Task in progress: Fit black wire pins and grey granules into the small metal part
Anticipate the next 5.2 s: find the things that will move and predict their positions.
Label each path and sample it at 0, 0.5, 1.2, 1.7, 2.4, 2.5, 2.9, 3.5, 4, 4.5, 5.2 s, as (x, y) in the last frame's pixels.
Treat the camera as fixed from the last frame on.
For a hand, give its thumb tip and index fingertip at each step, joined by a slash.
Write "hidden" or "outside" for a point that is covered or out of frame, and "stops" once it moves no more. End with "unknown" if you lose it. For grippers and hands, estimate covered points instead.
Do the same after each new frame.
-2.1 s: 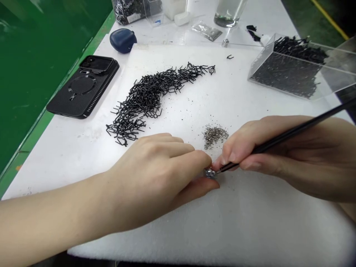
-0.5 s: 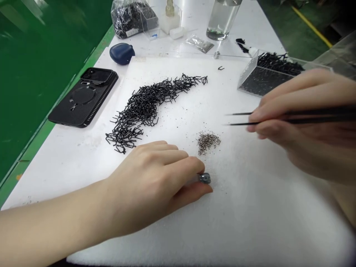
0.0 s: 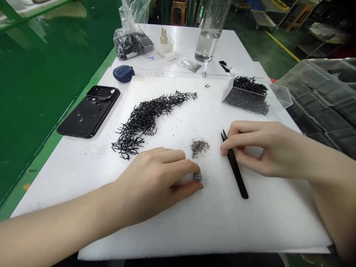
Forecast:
small square metal part: (197, 177) (198, 178) (198, 178) (191, 169) (186, 146) (186, 145) (188, 143) (188, 144) (189, 145) (189, 154) (190, 154)
black wire pin: hidden hidden (173, 95) (214, 124) (208, 128) (206, 131) (208, 139) (200, 144) (200, 144) (203, 154) (203, 155)
left hand: (195, 178)/(196, 176) (196, 186)/(196, 178) (196, 187)/(196, 179) (190, 182)/(191, 173) (197, 153)/(197, 138) (196, 152)/(195, 134) (195, 154)/(192, 138) (193, 155)/(193, 136) (194, 156)/(192, 137) (197, 169)/(192, 147) (197, 169)/(193, 147)
right hand: (235, 152)/(222, 159) (205, 118)/(197, 115) (172, 101)/(174, 102) (205, 127)/(222, 129) (206, 137)/(209, 126) (208, 139)/(207, 132) (212, 144)/(212, 133) (205, 151)/(207, 138) (205, 148)/(207, 140) (202, 154)/(205, 146) (202, 158)/(202, 151)

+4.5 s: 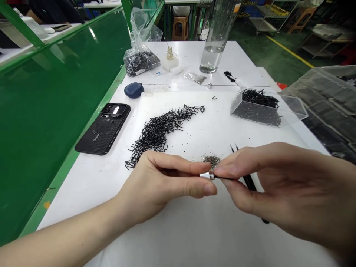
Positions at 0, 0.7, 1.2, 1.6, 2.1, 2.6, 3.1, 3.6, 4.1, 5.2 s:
small square metal part: (207, 176) (209, 177) (209, 176) (208, 174) (206, 172) (207, 171) (210, 189) (213, 203) stops
black wire pin: (224, 178) (224, 179) (226, 177) (225, 174) (222, 171) (225, 170) (241, 147) (237, 151) (237, 151) (241, 146)
left hand: (218, 194)/(212, 170) (218, 194)/(212, 170) (217, 193)/(210, 170) (219, 187)/(212, 168) (220, 183)/(213, 165) (219, 184)/(215, 166) (228, 222)/(232, 227) (226, 212)/(229, 183) (215, 229)/(257, 167) (202, 187)/(227, 149)
right hand: (220, 176)/(226, 172) (220, 180)/(224, 178) (223, 177)/(229, 179) (224, 177)/(234, 178) (221, 176)/(231, 175) (224, 171)/(238, 170) (232, 152)/(255, 139) (229, 155)/(252, 140) (232, 154)/(253, 141) (235, 152)/(250, 145)

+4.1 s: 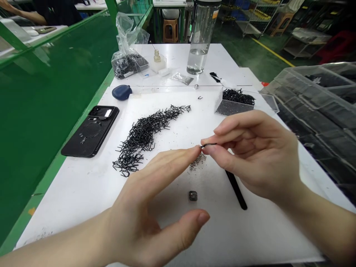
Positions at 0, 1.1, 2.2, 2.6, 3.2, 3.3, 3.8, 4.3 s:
black tweezers: (232, 179) (232, 179) (236, 174) (303, 152) (252, 130) (249, 133) (246, 137) (245, 139)
small square metal part: (193, 196) (193, 196) (196, 192) (196, 189) stops
left hand: (193, 218)/(217, 156) (182, 180)/(201, 144) (186, 188)/(197, 188) (189, 188)/(198, 184) (190, 187)/(201, 185) stops
right hand: (207, 148)/(218, 135) (209, 146)/(217, 139) (220, 165)/(223, 150) (244, 124)/(234, 130) (217, 147)/(213, 148) (215, 150)/(212, 149) (213, 153)/(210, 152) (214, 153)/(210, 152)

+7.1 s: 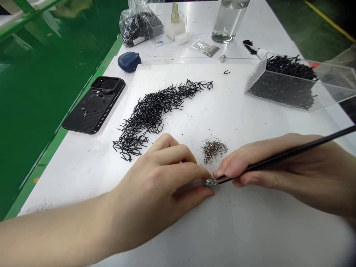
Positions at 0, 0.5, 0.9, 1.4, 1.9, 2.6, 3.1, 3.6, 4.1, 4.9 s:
black tweezers: (286, 154) (285, 154) (284, 155) (285, 155) (282, 154) (282, 158) (281, 156) (279, 154) (279, 156) (291, 137)
left hand: (212, 185)/(215, 180) (210, 186)/(214, 181) (209, 184)/(213, 180) (209, 186)/(212, 180) (209, 186)/(212, 181) (207, 186)/(210, 179) (209, 186)/(212, 179) (208, 185)/(211, 181) (209, 184)/(212, 180) (212, 186)/(207, 179)
right hand: (233, 189)/(227, 178) (232, 185)/(230, 179) (233, 186)/(228, 176) (231, 184)/(225, 174) (235, 186)/(230, 178) (236, 186)/(229, 175) (237, 180)/(234, 173) (234, 182)/(229, 178) (234, 180)/(231, 179) (229, 159)/(225, 159)

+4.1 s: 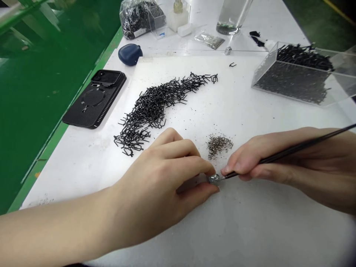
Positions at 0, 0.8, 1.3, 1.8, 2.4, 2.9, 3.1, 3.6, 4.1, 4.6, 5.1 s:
black tweezers: (291, 150) (305, 129) (302, 134) (284, 169) (283, 174) hidden (336, 152) (297, 176) (297, 177) (289, 181) (286, 183)
small square metal part: (214, 179) (213, 179) (214, 182) (199, 148) (204, 150) (211, 213) (207, 214) (206, 210) stops
left hand: (212, 180)/(216, 176) (216, 182)/(210, 175) (207, 181)/(219, 179) (198, 155)/(201, 145) (201, 157)/(206, 143) (205, 214)/(221, 207) (203, 214)/(216, 208) (202, 212)/(205, 215) (203, 212)/(211, 211) (203, 210)/(208, 208) (203, 210)/(208, 210)
right hand: (240, 176)/(238, 175) (234, 154)/(231, 154) (242, 152)/(240, 152) (216, 184)/(208, 182) (212, 194)/(202, 178) (252, 159)/(243, 165) (245, 187)/(239, 191) (231, 204)/(225, 206) (232, 211)/(221, 206) (241, 222)/(227, 210) (238, 219)/(227, 208)

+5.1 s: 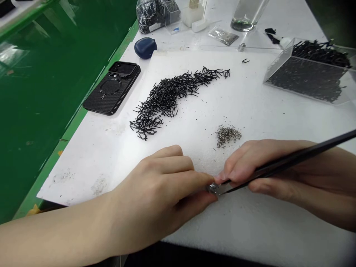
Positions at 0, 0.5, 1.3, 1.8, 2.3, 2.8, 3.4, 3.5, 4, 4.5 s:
black tweezers: (290, 161) (287, 159) (293, 156) (297, 143) (300, 142) (294, 149) (305, 138) (305, 138) (301, 131) (302, 124)
left hand: (210, 188)/(214, 188) (210, 188)/(215, 186) (197, 196)/(219, 195) (195, 195)/(220, 199) (207, 188)/(220, 185) (208, 194)/(216, 186) (200, 172)/(201, 179) (198, 169)/(202, 173) (190, 146)/(209, 138) (218, 204)/(215, 176)
right hand: (243, 196)/(233, 183) (241, 194)/(231, 182) (242, 188)/(232, 178) (240, 177)/(234, 178) (239, 179)/(232, 178) (239, 184)/(230, 177) (236, 181)/(226, 177) (237, 183)/(226, 175) (236, 164)/(228, 162) (241, 147)/(237, 150)

